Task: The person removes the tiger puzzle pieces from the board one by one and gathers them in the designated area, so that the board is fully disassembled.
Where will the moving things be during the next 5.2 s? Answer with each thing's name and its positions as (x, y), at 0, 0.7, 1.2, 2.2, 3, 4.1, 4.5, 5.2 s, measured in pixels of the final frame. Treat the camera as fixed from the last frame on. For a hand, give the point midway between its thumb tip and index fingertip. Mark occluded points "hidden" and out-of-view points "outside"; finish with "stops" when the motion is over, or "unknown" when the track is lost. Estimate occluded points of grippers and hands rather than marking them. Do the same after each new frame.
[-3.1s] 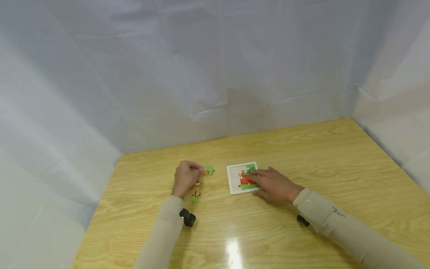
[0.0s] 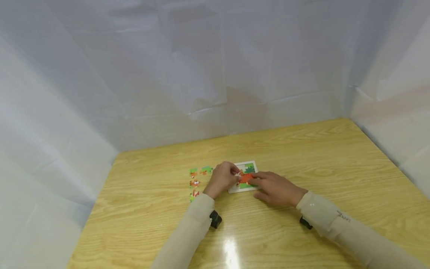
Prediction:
orange tiger body puzzle piece: (243, 177) (243, 177) (242, 176) (242, 173) (216, 171) (206, 179) (207, 180) (204, 178)
left hand: (234, 173) (233, 173) (233, 171) (234, 167) (208, 167) (200, 175) (200, 175) (230, 179)

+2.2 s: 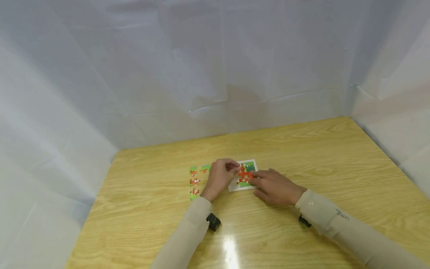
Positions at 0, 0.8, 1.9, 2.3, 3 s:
orange tiger body puzzle piece: (242, 172) (216, 169) (206, 178) (207, 179) (205, 176)
left hand: (234, 166) (209, 165) (200, 174) (200, 174) (230, 178)

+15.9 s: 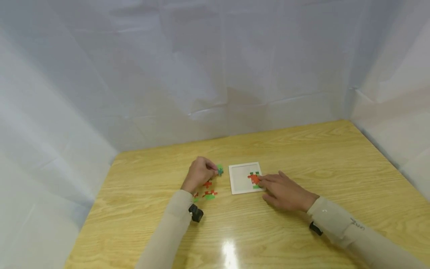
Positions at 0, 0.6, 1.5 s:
left hand: (212, 170) (213, 169) (241, 175)

